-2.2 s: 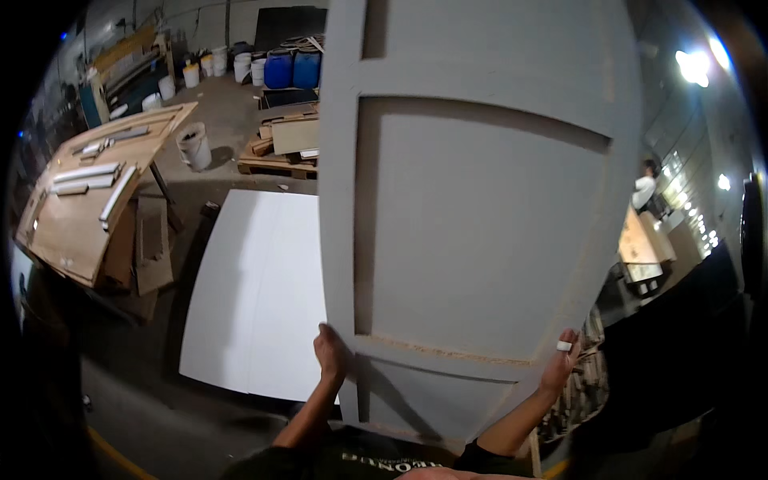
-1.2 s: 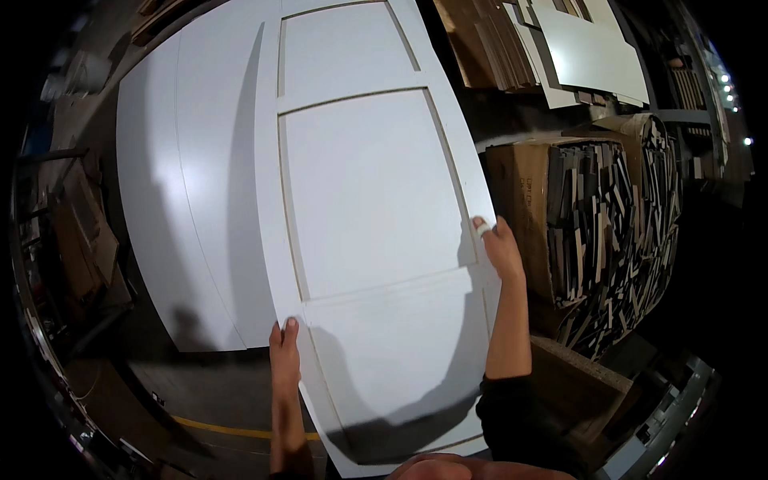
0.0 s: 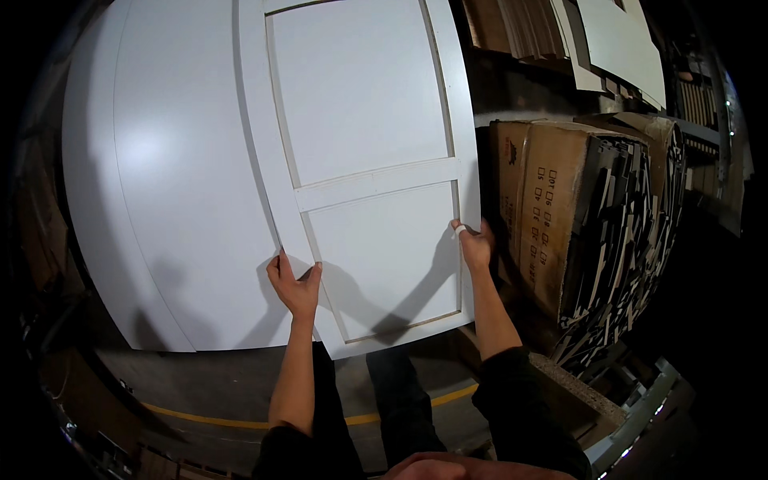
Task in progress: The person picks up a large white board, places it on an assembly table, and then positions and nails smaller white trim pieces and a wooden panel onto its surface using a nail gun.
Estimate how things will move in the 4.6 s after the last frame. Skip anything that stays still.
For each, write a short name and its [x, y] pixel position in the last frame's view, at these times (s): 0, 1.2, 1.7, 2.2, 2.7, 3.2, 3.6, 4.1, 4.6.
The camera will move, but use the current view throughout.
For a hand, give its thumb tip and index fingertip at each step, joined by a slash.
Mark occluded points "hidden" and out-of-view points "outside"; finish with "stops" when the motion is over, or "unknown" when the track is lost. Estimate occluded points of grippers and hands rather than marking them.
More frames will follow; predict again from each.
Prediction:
white framed door panel: [358, 90] [329, 179] [304, 157] [312, 133] [307, 132] [293, 118] [303, 102] stops
left hand: [317, 266]/[284, 249] [344, 335]/[315, 326] [340, 337]/[326, 334] [349, 336]/[336, 336] [347, 334]/[335, 334] [328, 330]/[334, 334] [328, 329]/[342, 323] [330, 331]/[340, 327] [335, 331]/[347, 322]
right hand: [454, 222]/[470, 217] [471, 245]/[482, 238] [477, 241]/[481, 238] [496, 236]/[498, 234] [493, 237]/[497, 235] [492, 242]/[498, 238] [483, 178]/[493, 181] [483, 184]/[507, 182] [494, 183]/[501, 192]

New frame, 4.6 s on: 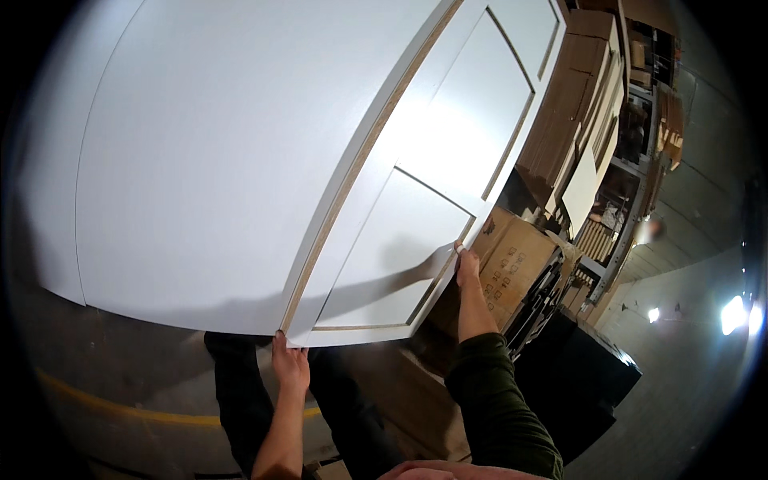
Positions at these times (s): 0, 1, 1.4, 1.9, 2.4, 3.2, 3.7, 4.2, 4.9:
white framed door panel: [462, 118] [458, 130] [463, 119] [491, 118] stops
left hand: [276, 332]/[283, 322] [283, 334]/[293, 329] [270, 334]/[278, 330] [237, 460]/[219, 446] [183, 465]/[187, 456] [108, 446]/[111, 442] unknown
right hand: [457, 242]/[458, 251] [464, 241]/[460, 240] [452, 244]/[466, 247] [314, 426]/[313, 391] [321, 423]/[331, 398] [120, 425]/[133, 402] unknown

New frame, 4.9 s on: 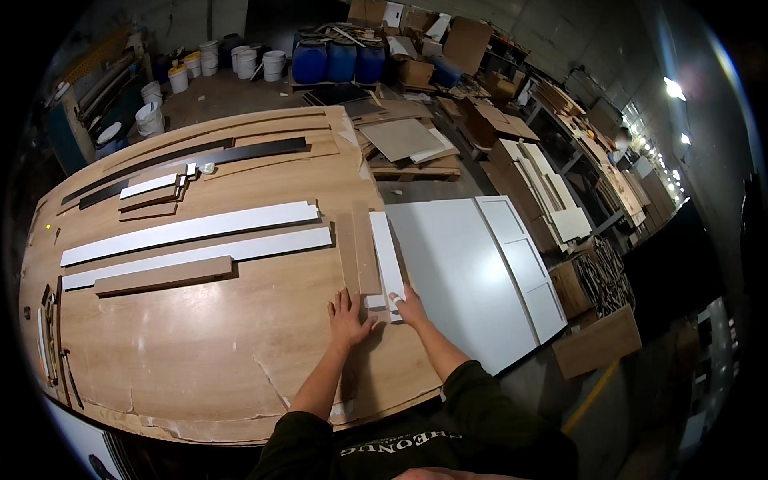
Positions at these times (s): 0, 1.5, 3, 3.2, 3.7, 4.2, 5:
left hand: [375, 317]/[356, 291] outside unknown
right hand: [394, 293]/[398, 287] [335, 340]/[337, 300] unknown

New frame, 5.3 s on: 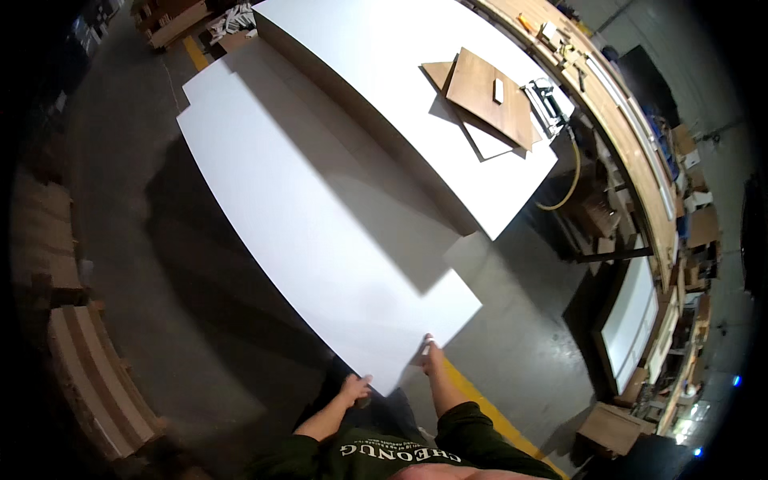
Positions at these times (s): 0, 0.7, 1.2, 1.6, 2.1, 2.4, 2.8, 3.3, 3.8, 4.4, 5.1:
large plain white board: [312, 234] [418, 286] [523, 299] [559, 272] [599, 252] [610, 242] [602, 210] [585, 189] [582, 201] [578, 180] [578, 180]
left hand: [371, 374]/[365, 379] [301, 287]/[318, 282] [430, 305]/[461, 292] [534, 251]/[543, 251] [598, 200]/[601, 206] [612, 199]/[613, 207] [619, 197]/[617, 205] [607, 176]/[599, 183] [608, 178]/[602, 186] [602, 156]/[597, 165] [550, 74]/[546, 69]
right hand: [427, 335]/[425, 345] [552, 413]/[546, 409] [579, 434]/[577, 428] [576, 419]/[568, 415] [615, 389]/[599, 393] [631, 378]/[619, 382] [663, 309]/[654, 315] [656, 285]/[649, 291] [653, 280]/[648, 285] [647, 253]/[643, 255] [625, 210]/[617, 209]

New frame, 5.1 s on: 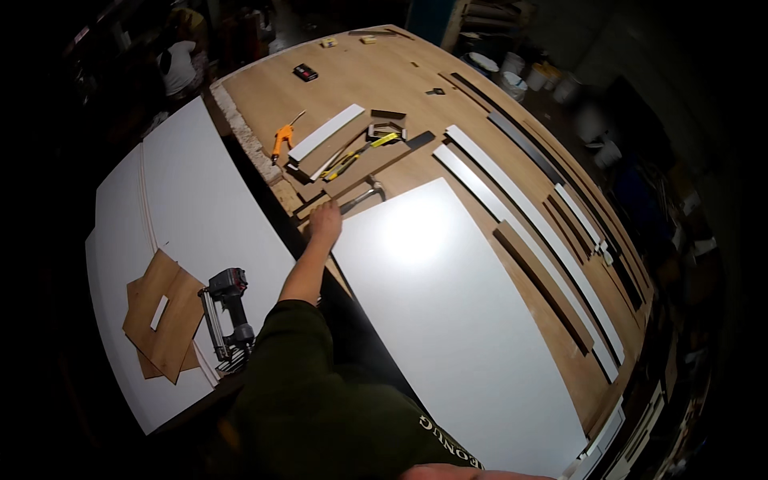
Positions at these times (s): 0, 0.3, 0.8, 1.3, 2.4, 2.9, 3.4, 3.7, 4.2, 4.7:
large plain white board: [462, 330] [462, 330] [459, 338] [450, 345] [467, 332] [453, 322] [450, 327] [448, 324] [439, 325] [452, 316]
claw hammer: [360, 198] [348, 190] [242, 230] [235, 231] stops
left hand: [336, 215]/[331, 208] [331, 220]/[325, 213] [290, 243]/[274, 226] [370, 272]/[366, 239] [378, 259]/[372, 233] [412, 318]/[407, 290] stops
right hand: [479, 409]/[464, 405] [482, 404]/[468, 397] [487, 449]/[481, 436] [460, 461]/[463, 451] [484, 430]/[478, 435] [524, 466]/[531, 474] [536, 462]/[542, 469] [546, 461]/[546, 468] [544, 463]/[548, 468] [553, 455]/[551, 460]

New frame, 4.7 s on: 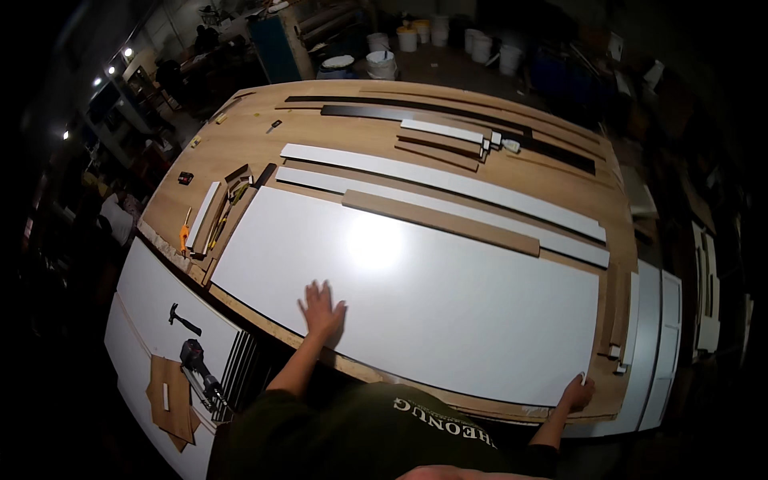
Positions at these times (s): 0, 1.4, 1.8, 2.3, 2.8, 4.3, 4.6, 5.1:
large plain white board: [408, 294] [392, 314] stops
long white trim strip: [450, 182] [450, 182] [432, 187] [412, 197] [414, 248] [414, 250] [433, 258] [443, 274]
left hand: [344, 304]/[325, 282] [399, 288]/[388, 262] [406, 290]/[393, 265] [408, 287]/[394, 263] [405, 286]/[387, 259] [364, 238]/[351, 210] [360, 238]/[349, 211] [354, 237]/[343, 211]
right hand: [584, 373]/[587, 378] [575, 319]/[588, 314] [492, 203]/[502, 187] [487, 230]/[500, 211] [492, 285]/[506, 264] [463, 263]/[473, 254] [492, 264]/[505, 254] [599, 301]/[600, 301]

